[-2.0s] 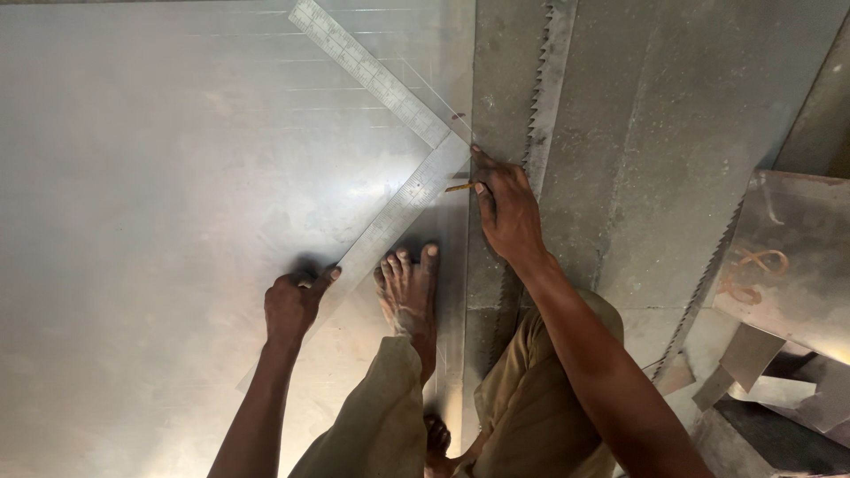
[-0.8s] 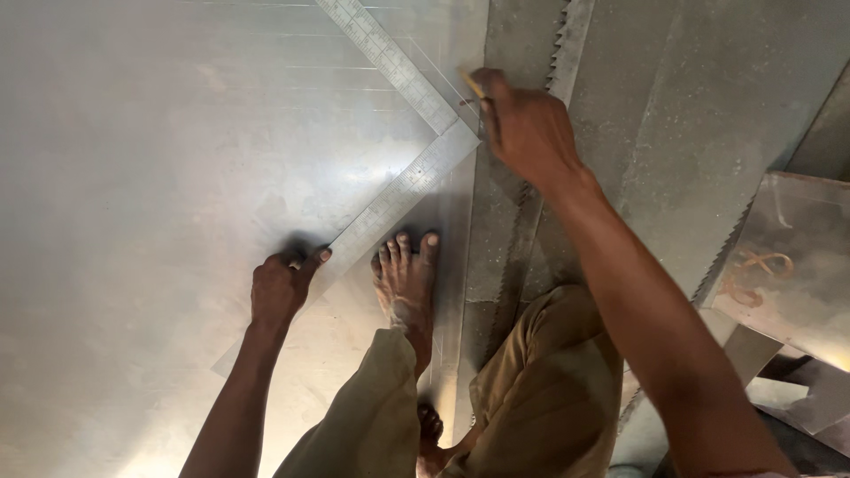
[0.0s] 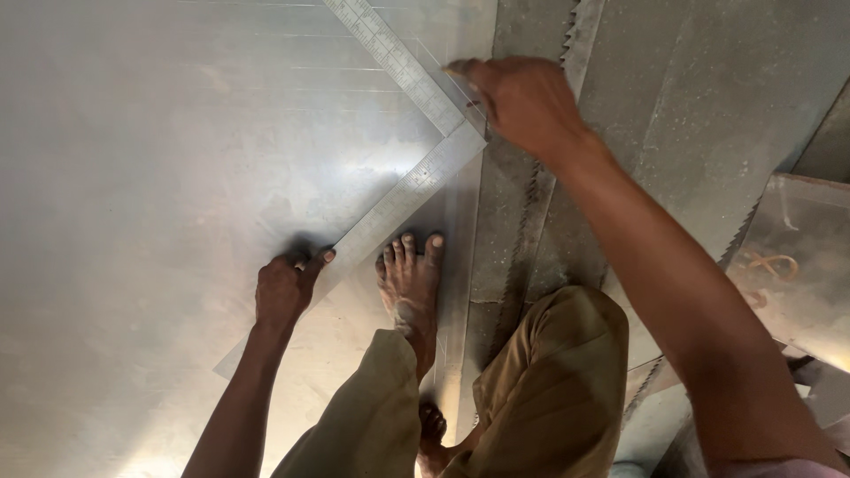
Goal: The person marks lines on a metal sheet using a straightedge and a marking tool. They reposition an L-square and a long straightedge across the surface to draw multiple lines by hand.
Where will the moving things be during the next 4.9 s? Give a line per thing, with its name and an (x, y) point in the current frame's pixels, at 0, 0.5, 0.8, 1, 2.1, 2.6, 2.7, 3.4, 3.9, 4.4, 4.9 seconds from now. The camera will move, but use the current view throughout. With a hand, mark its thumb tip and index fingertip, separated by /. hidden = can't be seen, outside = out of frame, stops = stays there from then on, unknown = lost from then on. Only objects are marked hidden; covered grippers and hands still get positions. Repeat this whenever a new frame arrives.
steel L-square: (404, 198) (404, 197) (404, 198) (403, 199) (126, 212) (126, 212) (126, 212) (126, 212) (231, 158) outside outside
thin yellowish scriber: (456, 72) (463, 86) (496, 141) (470, 89) hidden hidden hidden hidden hidden hidden outside
left hand: (331, 254)/(307, 262) (332, 252)/(309, 260) (332, 254)/(309, 262) (332, 251)/(311, 254) (323, 326)/(293, 250) (204, 394)/(178, 374) (175, 399)/(150, 384) (31, 218)/outside (78, 243)/(64, 206) outside outside
right hand: (482, 85)/(455, 66) (486, 105)/(461, 77) (521, 155)/(494, 126) (493, 112)/(469, 81) (542, 268)/(543, 236) (391, 289)/(392, 259) (386, 282)/(388, 252) (356, 190)/(398, 173) (363, 211)/(388, 196) unknown

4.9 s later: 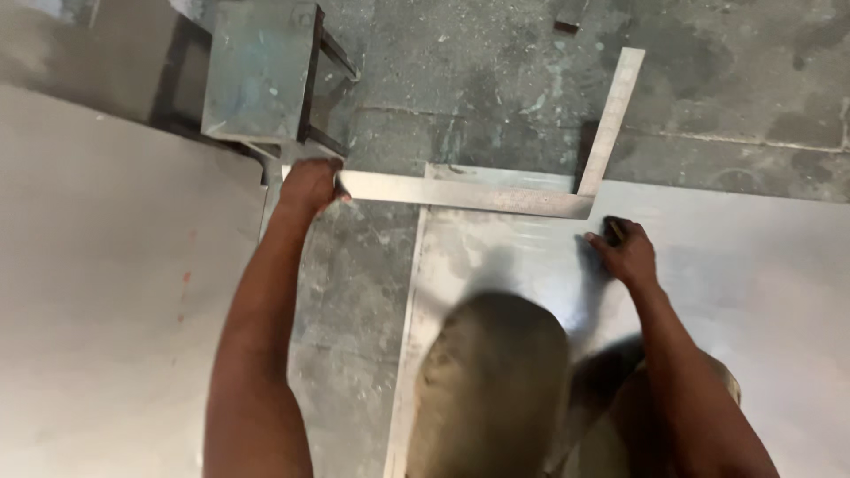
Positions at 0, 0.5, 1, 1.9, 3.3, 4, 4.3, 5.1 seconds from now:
steel L-square: (491, 198) (494, 202) (476, 197) (471, 188) (478, 188) (480, 188) (473, 190) (481, 190)
thin yellowish scriber: (616, 230) (611, 211) (529, 239) (485, 234) hidden (478, 213) (480, 217) (491, 212)
left hand: (353, 198)/(343, 172) (377, 209)/(367, 187) (377, 214)/(369, 194) (378, 206)/(366, 189) (378, 208)/(368, 185) (374, 208)/(366, 187) stops
right hand: (585, 229)/(611, 214) (582, 210)/(605, 209) (524, 243)/(527, 234) (480, 237)/(483, 229) (479, 264)/(475, 262) (475, 219)/(477, 210) (487, 224)/(485, 225) (490, 219)/(490, 212)

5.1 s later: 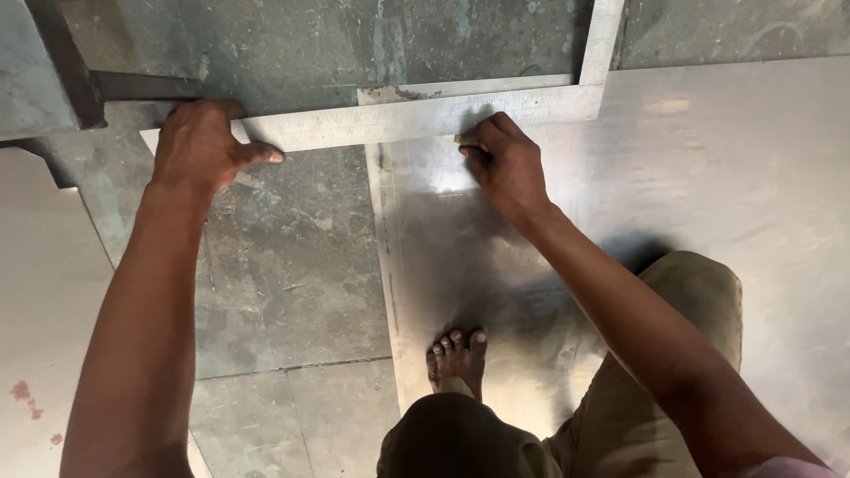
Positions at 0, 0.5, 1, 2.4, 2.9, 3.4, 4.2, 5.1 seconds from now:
steel L-square: (452, 114) (451, 114) (451, 115) (449, 190) (446, 190) (446, 192) (445, 193) (440, 199)
thin yellowish scriber: (467, 141) (475, 140) (483, 140) hidden (500, 235) (428, 223) hidden (447, 222)
left hand: (278, 164)/(246, 131) (281, 164)/(248, 128) (279, 162)/(247, 126) (296, 226)/(271, 193) (297, 230)/(274, 193) (300, 232)/(274, 199) (299, 231)/(272, 199) (292, 240)/(266, 202)
right hand: (466, 151)/(466, 141) (476, 211)/(479, 211) (481, 148)/(479, 138) (595, 181)/(592, 174) (500, 239)/(495, 223) (426, 232)/(422, 222) (444, 246)/(437, 245) (455, 230)/(448, 222)

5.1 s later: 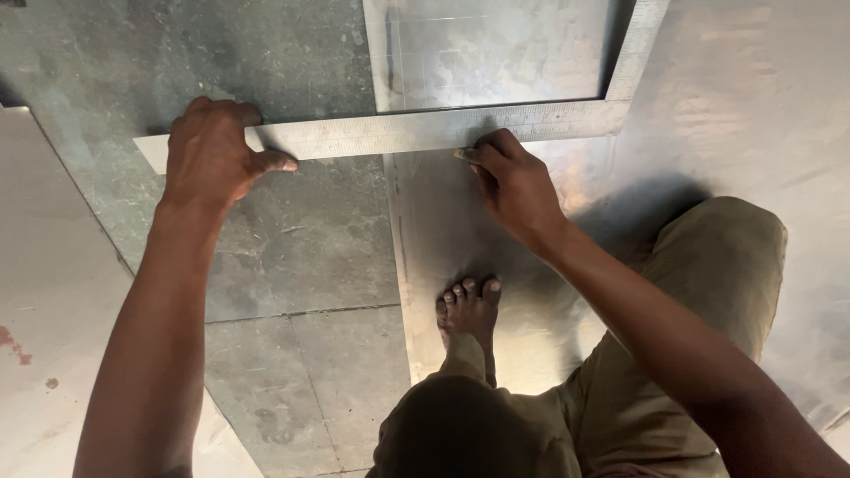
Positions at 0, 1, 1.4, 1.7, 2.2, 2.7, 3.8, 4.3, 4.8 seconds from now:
steel L-square: (458, 129) (458, 129) (456, 128) (452, 128) (456, 129) (470, 124) (366, 193) outside outside
thin yellowish scriber: (467, 155) (492, 153) (497, 159) (500, 163) (501, 152) (574, 151) (467, 217) (493, 210) (488, 200)
left hand: (290, 174)/(258, 129) (289, 172)/(256, 133) (289, 172)/(256, 127) (288, 172)/(256, 131) (287, 173)/(255, 132) (284, 169)/(254, 125) (314, 189)/(271, 194) (477, 67)/(423, 46) (483, 56)/outside
right hand: (477, 165)/(469, 155) (500, 162)/(491, 149) (509, 191)/(502, 188) (512, 190)/(506, 184) (515, 163)/(504, 156) (565, 158)/(566, 139) (482, 219)/(477, 210) (473, 220)/(499, 199) (457, 219)/(488, 190)

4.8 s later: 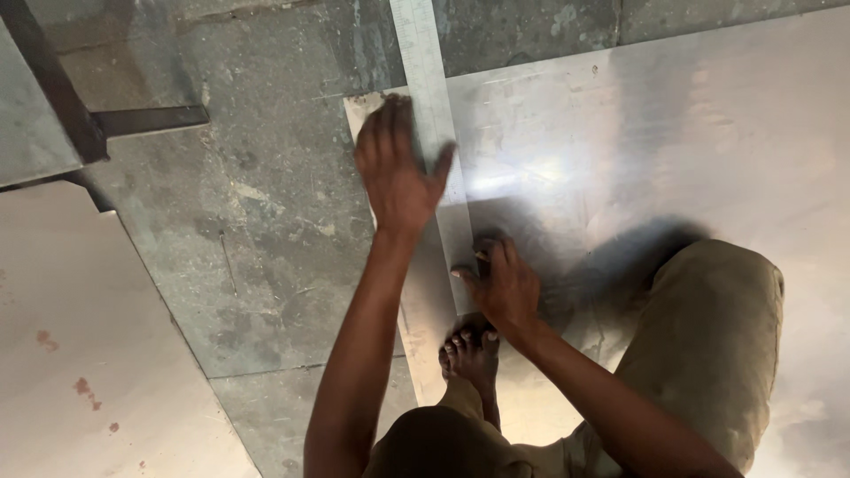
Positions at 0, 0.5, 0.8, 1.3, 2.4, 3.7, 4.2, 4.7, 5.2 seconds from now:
steel L-square: (425, 80) (433, 82) (435, 88) (435, 84) (438, 52) (411, 65) (398, 35) (398, 35) (403, 58)
thin yellowish scriber: (481, 256) (479, 259) (480, 261) (480, 262) (469, 95) hidden hidden hidden hidden
small blue-grey metal stool: (40, 100) (40, 100) (40, 100) (40, 100) (40, 100) (40, 100) outside hidden hidden
left hand: (455, 139)/(405, 99) (465, 164)/(438, 105) (465, 165)/(440, 107) (464, 164)/(440, 106) (458, 157)/(441, 104) (446, 188)/(416, 141) (182, 160)/(136, 158) outside (444, 174)/(404, 103)
right hand: (454, 275)/(480, 248) (446, 287)/(479, 248) (448, 288)/(480, 252) (448, 288)/(479, 251) (475, 125)/(471, 94) (576, 125)/(585, 115) (578, 132)/(588, 119) (602, 103)/(608, 93) (424, 300)/(458, 267)

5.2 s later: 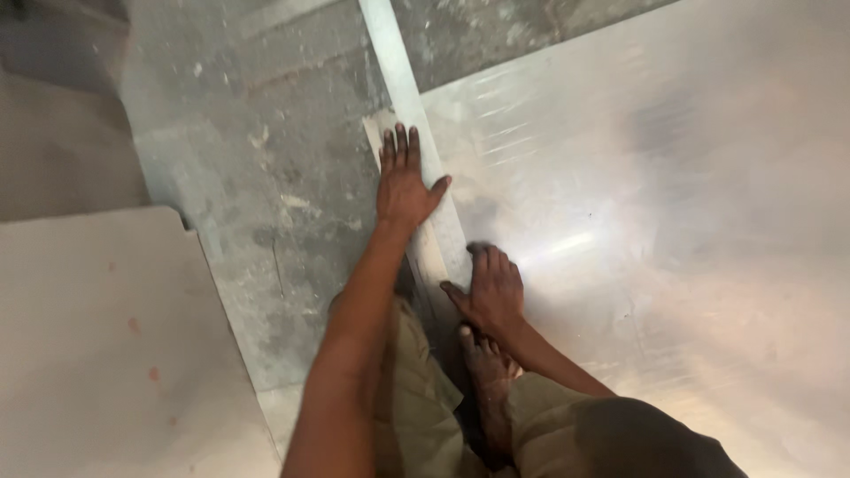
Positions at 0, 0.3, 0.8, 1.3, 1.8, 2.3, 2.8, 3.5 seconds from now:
steel L-square: (402, 93) (412, 91) (421, 97) (422, 109) (419, 101) (421, 103) (419, 96) (399, 101)
thin yellowish scriber: hidden hidden hidden hidden (484, 189) (466, 193) (466, 187) (469, 267)
right hand: (445, 286)/(470, 249) (461, 285)/(485, 248) (463, 286)/(487, 252) (463, 288)/(486, 254) (509, 206)/(494, 186) (470, 212)/(462, 182) (468, 206)/(462, 176) (450, 284)/(468, 247)

